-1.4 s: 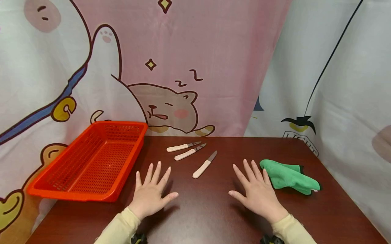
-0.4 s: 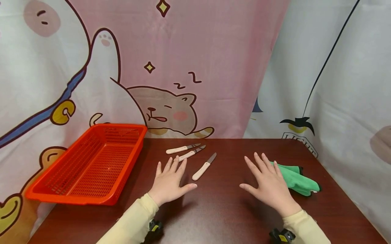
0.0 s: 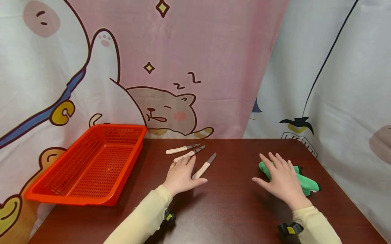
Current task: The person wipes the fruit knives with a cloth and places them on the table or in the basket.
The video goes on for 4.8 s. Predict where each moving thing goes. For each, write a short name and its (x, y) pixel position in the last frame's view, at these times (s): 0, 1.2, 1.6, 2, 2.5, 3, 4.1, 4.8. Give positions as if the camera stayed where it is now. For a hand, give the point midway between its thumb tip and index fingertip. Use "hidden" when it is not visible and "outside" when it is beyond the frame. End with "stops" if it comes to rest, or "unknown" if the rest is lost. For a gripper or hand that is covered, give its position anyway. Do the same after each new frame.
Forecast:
white-handled fruit knife: (205, 167) (206, 165) (207, 165) (206, 166) (209, 164) (211, 165) (203, 163) (194, 159)
green cloth: (299, 180) (299, 180) (299, 180) (278, 176) (275, 174) (271, 174) (228, 157) (207, 159)
left hand: (205, 168) (209, 171) (208, 171) (208, 171) (210, 172) (216, 170) (208, 168) (201, 163)
right hand: (261, 167) (277, 162) (277, 165) (276, 169) (275, 172) (275, 174) (238, 154) (214, 157)

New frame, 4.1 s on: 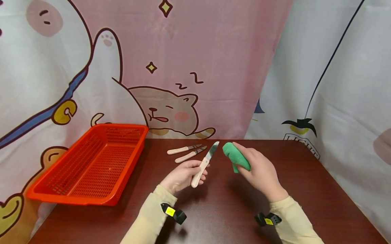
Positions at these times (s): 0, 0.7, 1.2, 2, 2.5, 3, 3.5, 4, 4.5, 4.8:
white-handled fruit knife: (205, 163) (196, 160) (196, 166) (199, 166) (202, 165) (203, 166) (202, 166) (200, 163) stops
green cloth: (238, 159) (214, 161) (209, 164) (212, 163) (219, 158) (226, 155) (233, 152) (236, 150) (222, 155) (215, 159)
left hand: (210, 169) (203, 163) (204, 165) (206, 168) (208, 171) (208, 173) (208, 172) (206, 169) (206, 167) (206, 165)
right hand: (240, 155) (216, 158) (210, 161) (214, 160) (222, 156) (228, 153) (235, 149) (238, 146) (226, 152) (219, 156)

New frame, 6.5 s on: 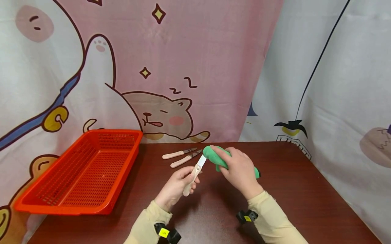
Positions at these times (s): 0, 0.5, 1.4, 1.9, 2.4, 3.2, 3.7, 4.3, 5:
white-handled fruit knife: (197, 170) (196, 169) (191, 165) (191, 167) (191, 170) (195, 168) (195, 170) (191, 167) (184, 158)
green cloth: (217, 158) (224, 154) (220, 158) (207, 165) (205, 167) (208, 163) (216, 156) (227, 153) (231, 154)
left hand: (203, 174) (203, 174) (198, 170) (198, 171) (199, 172) (201, 173) (202, 175) (197, 171) (187, 160)
right hand: (220, 157) (228, 152) (224, 156) (211, 163) (208, 165) (212, 161) (219, 154) (229, 150) (234, 151)

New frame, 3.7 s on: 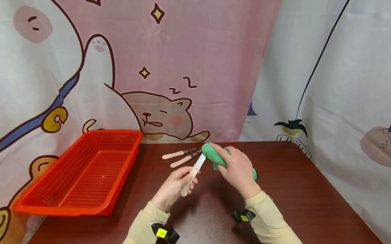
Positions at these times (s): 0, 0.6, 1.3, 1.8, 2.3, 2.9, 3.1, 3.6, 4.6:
white-handled fruit knife: (195, 170) (191, 167) (183, 158) (184, 157) (186, 158) (188, 165) (189, 165) (192, 163) (192, 162)
green cloth: (216, 157) (227, 153) (231, 154) (230, 154) (212, 160) (200, 167) (202, 167) (214, 160) (228, 152)
left hand: (202, 175) (196, 171) (187, 161) (185, 159) (186, 159) (191, 163) stops
right hand: (219, 154) (229, 150) (234, 151) (233, 151) (217, 157) (204, 165) (206, 164) (217, 157) (231, 150)

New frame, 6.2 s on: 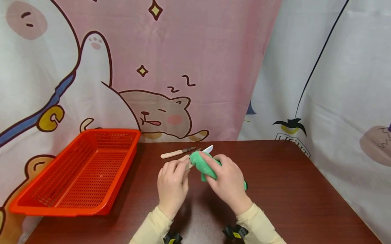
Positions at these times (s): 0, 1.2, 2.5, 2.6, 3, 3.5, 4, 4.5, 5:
green cloth: (203, 166) (223, 155) (207, 165) (206, 165) (203, 167) (203, 167) (210, 162) (224, 155) (233, 152)
right hand: (208, 163) (227, 152) (212, 161) (212, 161) (207, 164) (207, 164) (214, 159) (228, 152) (236, 148)

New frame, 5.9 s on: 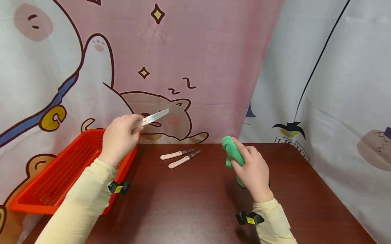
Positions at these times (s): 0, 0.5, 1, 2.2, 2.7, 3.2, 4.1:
white-handled fruit knife: (145, 121) (110, 123) (97, 136) (92, 154) (91, 159) (93, 166) (93, 166)
left hand: (145, 125) (114, 126) (98, 139) (93, 159) (93, 161) (94, 158) (113, 129)

